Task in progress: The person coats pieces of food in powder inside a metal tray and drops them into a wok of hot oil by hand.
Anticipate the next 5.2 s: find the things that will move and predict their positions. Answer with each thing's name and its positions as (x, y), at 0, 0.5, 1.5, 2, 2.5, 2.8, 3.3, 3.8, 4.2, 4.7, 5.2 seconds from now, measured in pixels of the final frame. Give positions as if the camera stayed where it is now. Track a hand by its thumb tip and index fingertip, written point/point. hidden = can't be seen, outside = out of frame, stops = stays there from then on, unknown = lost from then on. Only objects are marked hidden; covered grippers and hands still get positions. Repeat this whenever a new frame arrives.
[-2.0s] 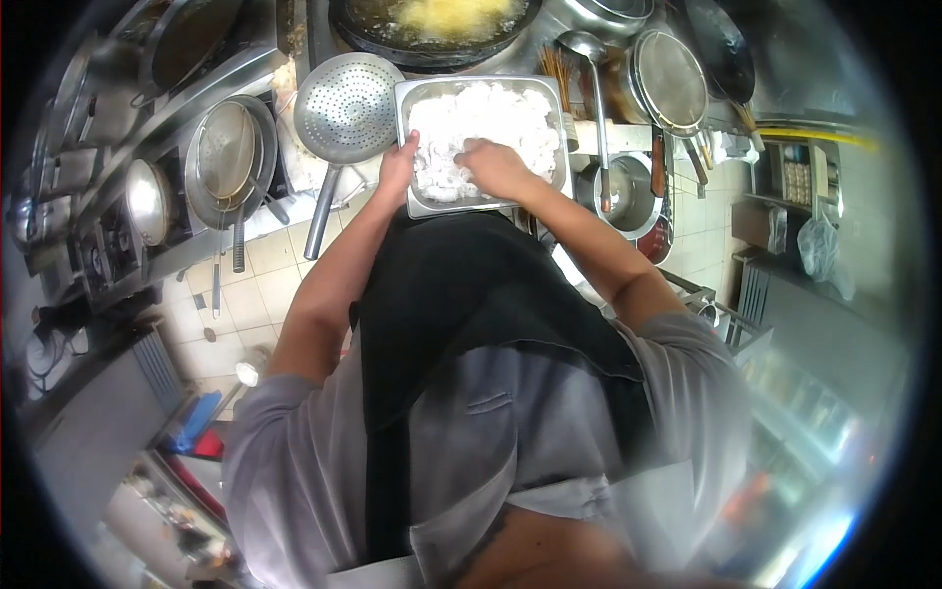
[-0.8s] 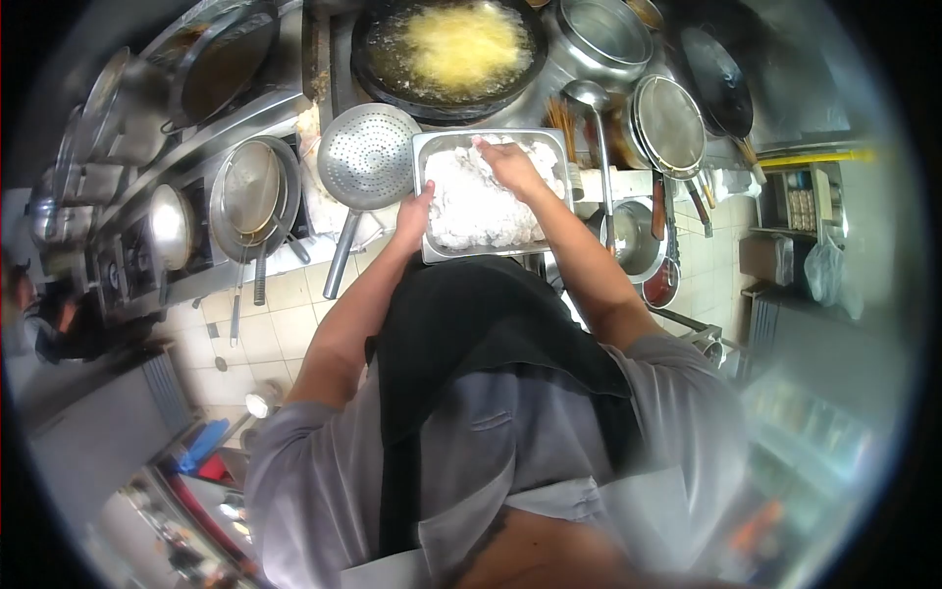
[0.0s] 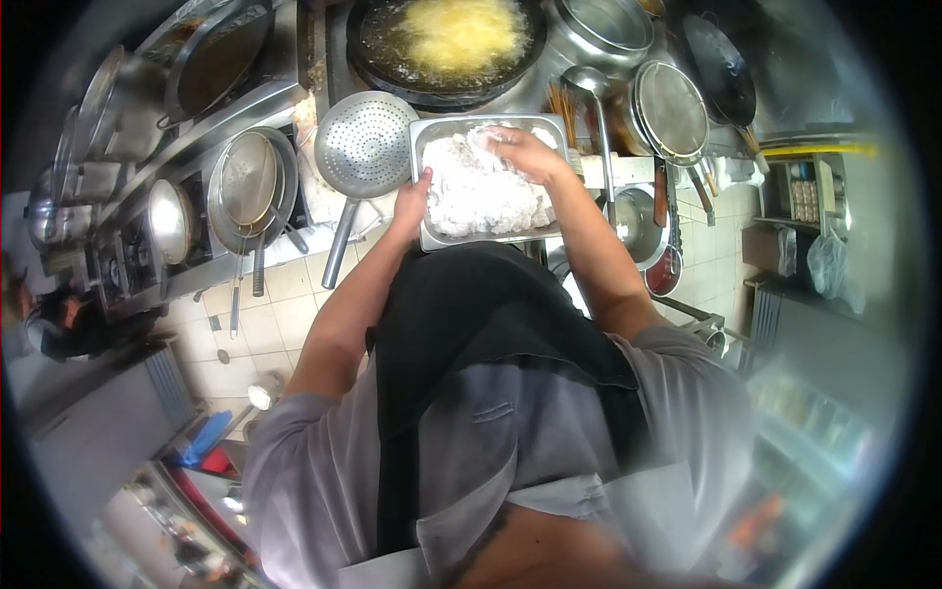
handful of powder-coated food pieces: (490, 146) (478, 148) (472, 135) (464, 82) (398, 45) hidden hidden hidden hidden hidden hidden
right hand: (483, 135)/(480, 137) (476, 115)/(466, 136) (470, 102)/(468, 131) (461, 81)/(464, 75) (393, 53)/(401, 39) outside/(418, 0) (522, 152)/(504, 145) (530, 124)/(523, 119) (512, 81)/(500, 113) (465, 179)/(465, 160) (469, 171)/(470, 160)

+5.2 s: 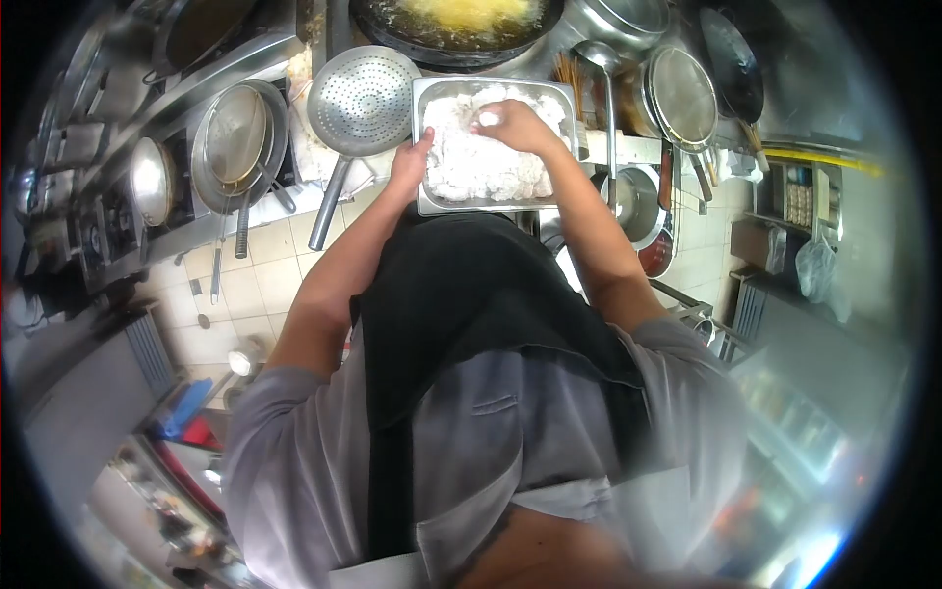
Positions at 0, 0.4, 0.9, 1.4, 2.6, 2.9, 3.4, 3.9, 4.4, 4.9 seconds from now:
right hand: (475, 133)/(476, 122) (502, 103)/(523, 103) (514, 125)/(523, 119) (465, 108)/(448, 104) (518, 129)/(519, 106) (529, 132)/(526, 114) (526, 171)/(534, 158) (517, 140)/(522, 124) (515, 189)/(510, 168) (515, 148)/(513, 136)

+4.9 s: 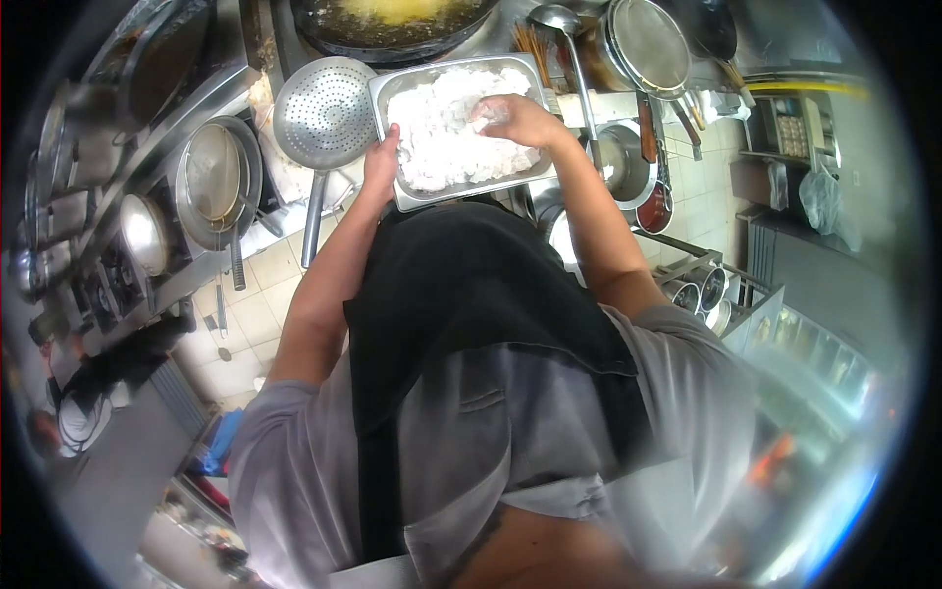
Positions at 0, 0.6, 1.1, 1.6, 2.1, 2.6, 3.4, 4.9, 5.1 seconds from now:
handful of powder-coated food pieces: hidden hidden hidden hidden hidden hidden (516, 87) (475, 76) (483, 81)
right hand: (479, 129)/(476, 117) (493, 95)/(480, 96) (482, 99)/(472, 87) (489, 101)/(478, 87) (510, 101)/(513, 86) (469, 111)/(490, 108) (529, 65)/(507, 56) (468, 88)/(471, 81) (471, 51)/(453, 64)

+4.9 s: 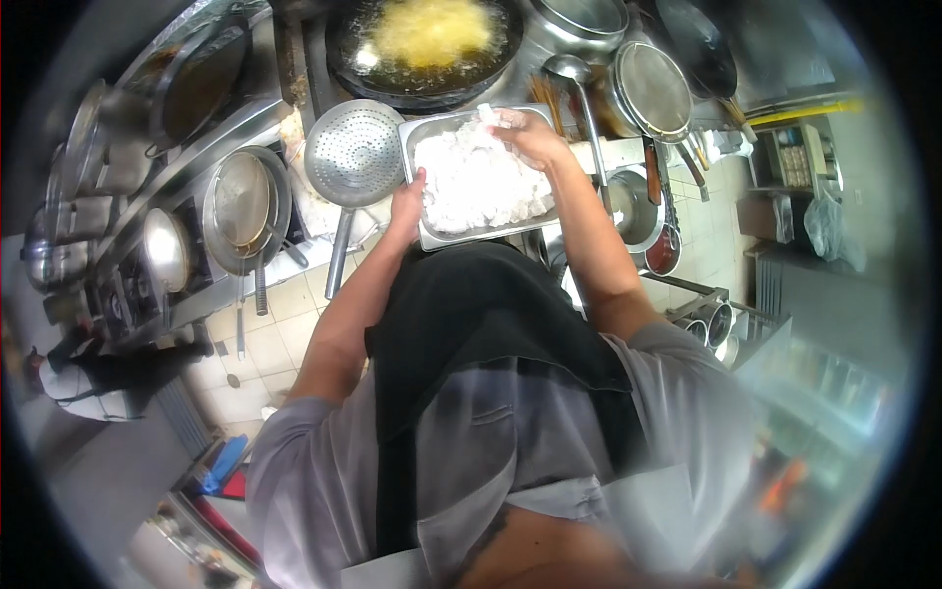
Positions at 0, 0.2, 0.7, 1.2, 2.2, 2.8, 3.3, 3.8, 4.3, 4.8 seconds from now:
handful of powder-coated food pieces: (496, 125) (503, 130) (482, 103) (479, 50) hidden hidden hidden hidden hidden hidden
right hand: (490, 137)/(492, 130) (493, 102)/(477, 113) (467, 77)/(486, 111) (481, 51)/(482, 48) (527, 150)/(542, 148) (526, 151)/(531, 144) (551, 125)/(545, 120) (544, 124)/(549, 125) (531, 129)/(539, 128) (528, 153)/(531, 141)

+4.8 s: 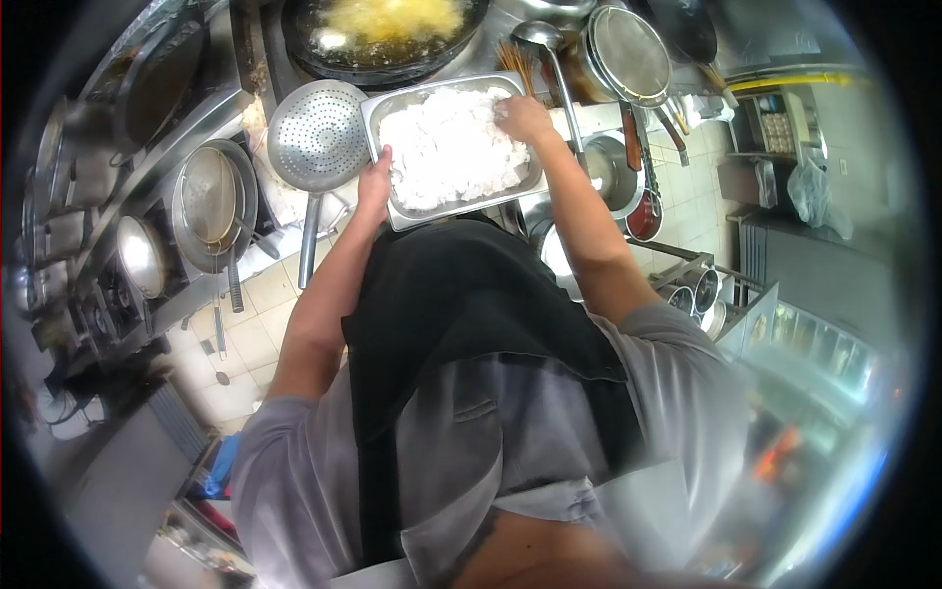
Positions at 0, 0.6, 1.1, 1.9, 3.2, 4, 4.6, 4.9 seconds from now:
handful of powder-coated food pieces: hidden hidden hidden hidden (473, 107) (450, 81) (450, 59) (440, 49)
right hand: (498, 122)/(501, 109) (506, 103)/(495, 105) (484, 110)/(496, 112) (494, 161)/(481, 145) (479, 63)/(445, 87) (442, 29)/(448, 61) (458, 25)/(452, 46) (451, 12)/(438, 32)

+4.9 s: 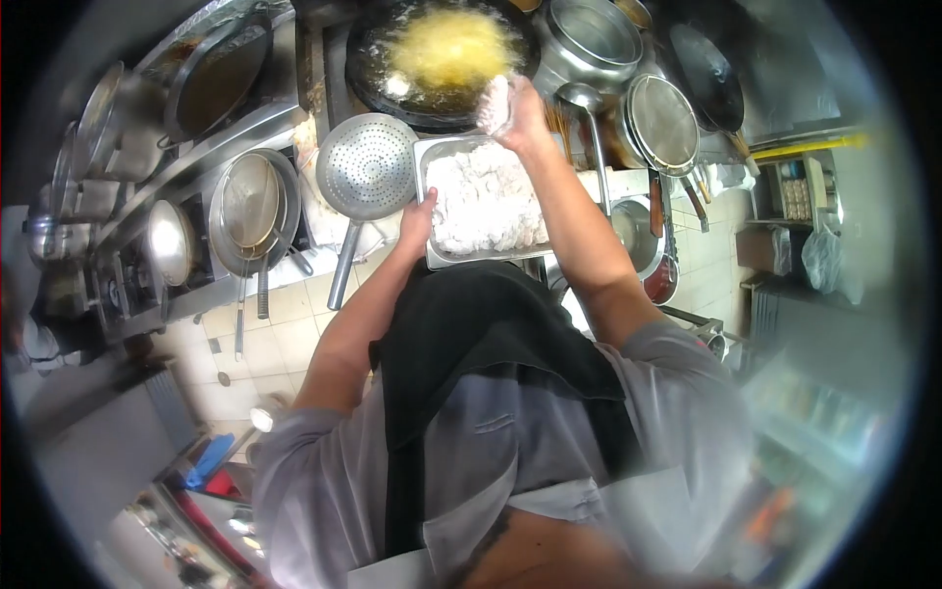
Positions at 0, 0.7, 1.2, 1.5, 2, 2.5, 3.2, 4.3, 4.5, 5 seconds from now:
handful of powder-coated food pieces: (496, 106) (465, 87) hidden hidden hidden hidden hidden hidden hidden hidden
handful of powder-coated food pieces: hidden hidden hidden (484, 181) (501, 166) (492, 79) hidden hidden hidden hidden
right hand: (510, 72)/(497, 90) (477, 88)/(466, 80) (503, 165)/(513, 165) (476, 197)/(486, 184) (499, 140)/(488, 150) (485, 58)/(499, 76) (504, 181)/(509, 165) (526, 195)/(522, 178) (524, 182)/(519, 174) (518, 167)/(514, 166)

